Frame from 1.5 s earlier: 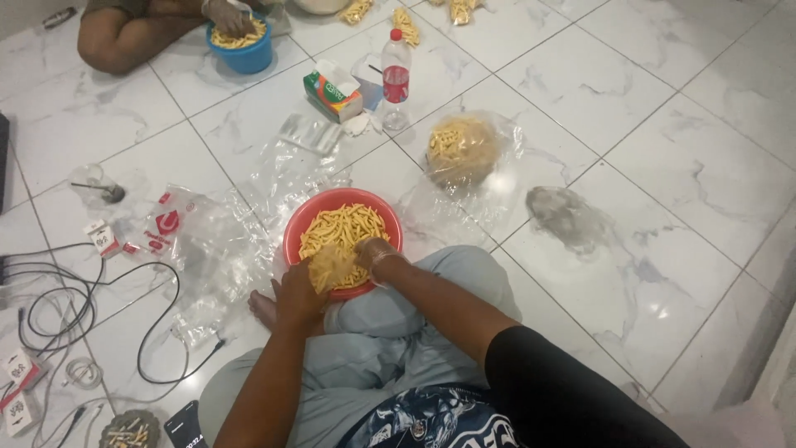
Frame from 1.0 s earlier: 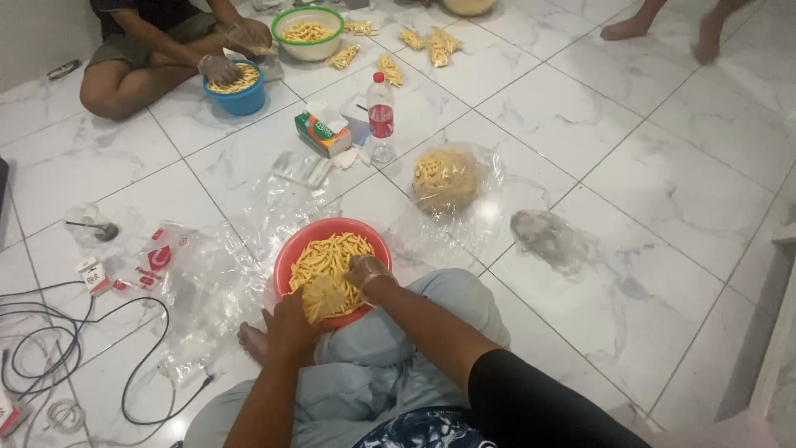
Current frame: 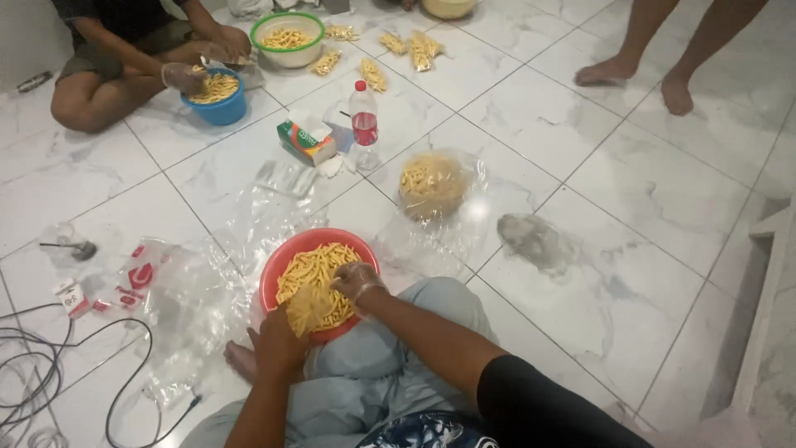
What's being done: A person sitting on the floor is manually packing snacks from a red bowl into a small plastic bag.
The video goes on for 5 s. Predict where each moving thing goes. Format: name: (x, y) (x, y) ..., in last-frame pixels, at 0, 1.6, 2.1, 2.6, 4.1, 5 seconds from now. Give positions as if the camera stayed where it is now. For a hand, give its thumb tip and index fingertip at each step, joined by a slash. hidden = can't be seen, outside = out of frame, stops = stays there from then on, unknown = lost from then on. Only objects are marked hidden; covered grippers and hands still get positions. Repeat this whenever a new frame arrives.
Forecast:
left hand: (324, 325)/(293, 301) (318, 322)/(292, 292) (312, 339)/(287, 302) stops
right hand: (347, 292)/(334, 286) (349, 287)/(344, 279) (326, 324)/(337, 319) (323, 333)/(338, 320) (329, 308)/(329, 300) (326, 312)/(319, 315)

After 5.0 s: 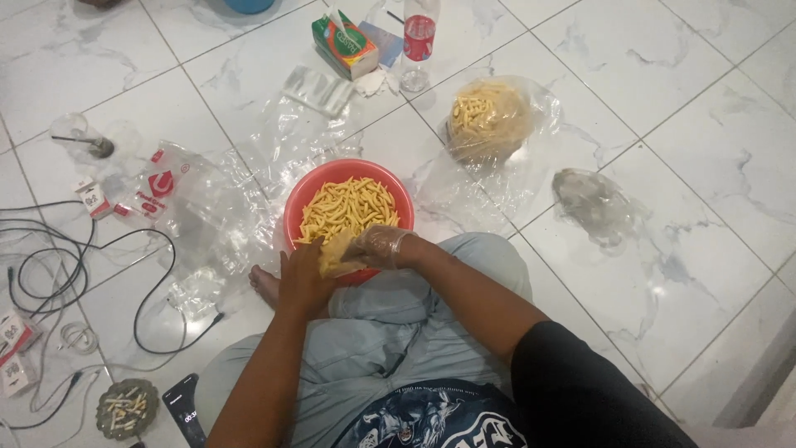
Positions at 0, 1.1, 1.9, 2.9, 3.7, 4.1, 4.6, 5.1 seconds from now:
small clear plastic snack bag: (337, 255) (345, 250) (341, 260) (333, 254) (321, 255) stops
left hand: (338, 281)/(324, 236) (336, 274)/(319, 235) (342, 284)/(315, 246) (337, 283)/(316, 241) (336, 285)/(314, 248) (337, 286)/(318, 249) (332, 289)/(315, 254) (333, 288)/(315, 254)
right hand: (354, 260)/(345, 261) (367, 234)/(369, 211) (362, 220)/(374, 213) (363, 277)/(374, 263) (372, 237)/(369, 237) (364, 234)/(358, 228) (361, 236)/(357, 231) (352, 229)/(351, 221)

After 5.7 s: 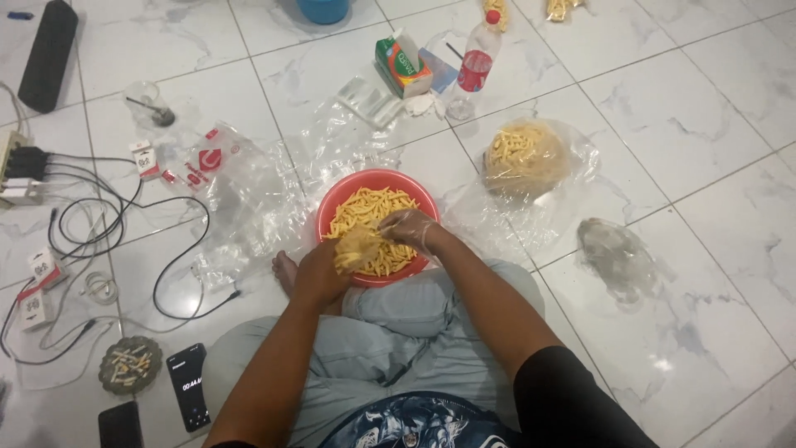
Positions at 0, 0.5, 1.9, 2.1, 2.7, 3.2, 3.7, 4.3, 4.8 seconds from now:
small clear plastic snack bag: (356, 249) (363, 254) (365, 257) (363, 251) (361, 250) (358, 240) (354, 241) (338, 234) (359, 246)
left hand: (363, 275)/(347, 236) (357, 275)/(349, 237) (369, 284)/(359, 237) (362, 277)/(354, 232) (354, 253)/(347, 226) (344, 252)/(328, 218) (346, 248)/(326, 224) (337, 260)/(307, 229) (350, 272)/(328, 235)
right hand: (378, 233)/(377, 225) (382, 254)/(380, 247) (380, 254)/(373, 244) (378, 253)/(375, 246) (363, 268)/(358, 255) (369, 247)/(386, 247) (372, 251)/(392, 255) (391, 246)/(395, 212) (398, 259)/(389, 247)

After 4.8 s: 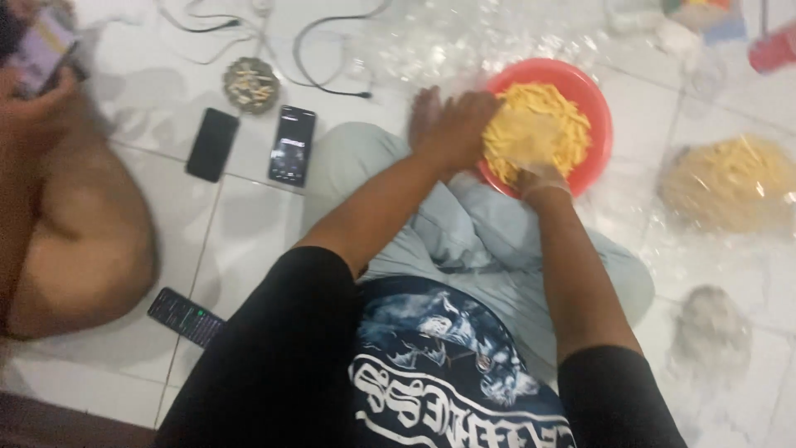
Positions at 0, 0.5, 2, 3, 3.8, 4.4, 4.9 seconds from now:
small clear plastic snack bag: (520, 134) (522, 130) (510, 127) (507, 133) (506, 129) (501, 148) (521, 127)
left hand: (490, 152)/(502, 100) (477, 141)/(504, 97) (484, 153)/(498, 97) (480, 149)/(496, 103) (482, 144)/(497, 94) (504, 145)/(524, 118) (505, 133)/(506, 85)
right hand: (516, 175)/(515, 158) (505, 184)/(496, 171) (552, 146)/(555, 142) (524, 148)/(523, 143) (560, 148)/(567, 125) (489, 165)/(490, 158) (530, 153)/(540, 145)

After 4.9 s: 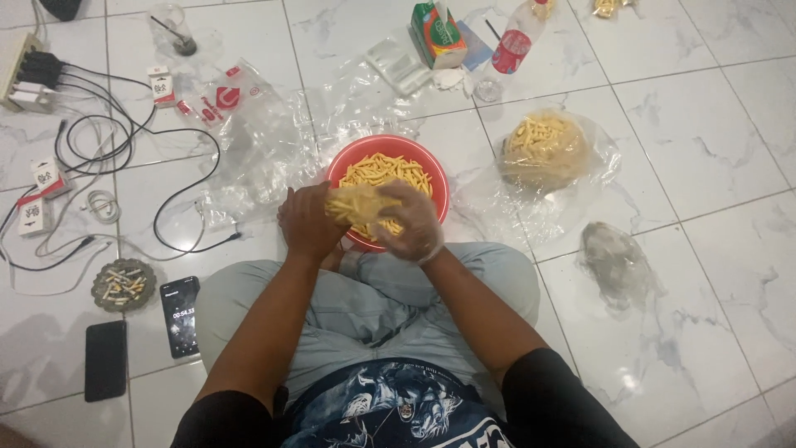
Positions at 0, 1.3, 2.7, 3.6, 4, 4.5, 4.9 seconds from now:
left hand: (356, 214)/(331, 182) (326, 235)/(304, 190) (337, 237)/(311, 199) (349, 249)/(327, 200) (351, 251)/(340, 203) (358, 249)/(340, 200) (349, 250)/(335, 198)
right hand: (372, 223)/(376, 213) (402, 201)/(402, 192) (394, 244)/(400, 244) (410, 206)/(409, 200) (389, 216)/(386, 207) (411, 189)/(414, 189) (356, 252)/(356, 232)

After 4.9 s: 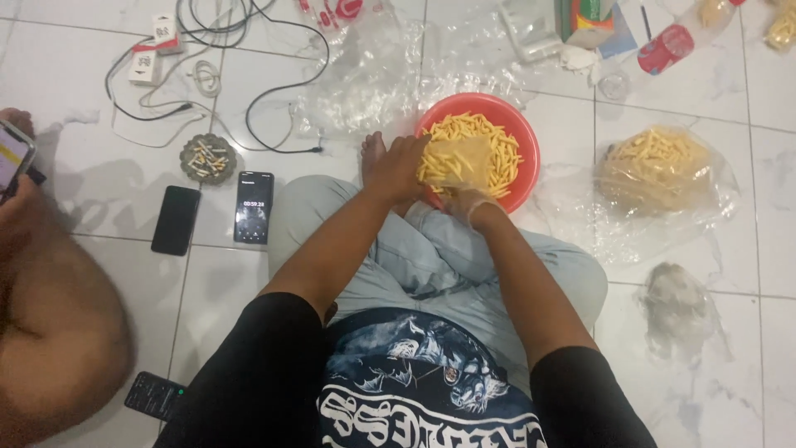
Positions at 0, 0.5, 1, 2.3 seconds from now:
left hand: (424, 193)/(430, 137) (425, 191)/(431, 134) (417, 186)/(422, 126) (437, 207)/(422, 137)
right hand: (434, 196)/(437, 178) (445, 197)/(451, 196) (487, 175)/(490, 170) (517, 180)/(522, 183)

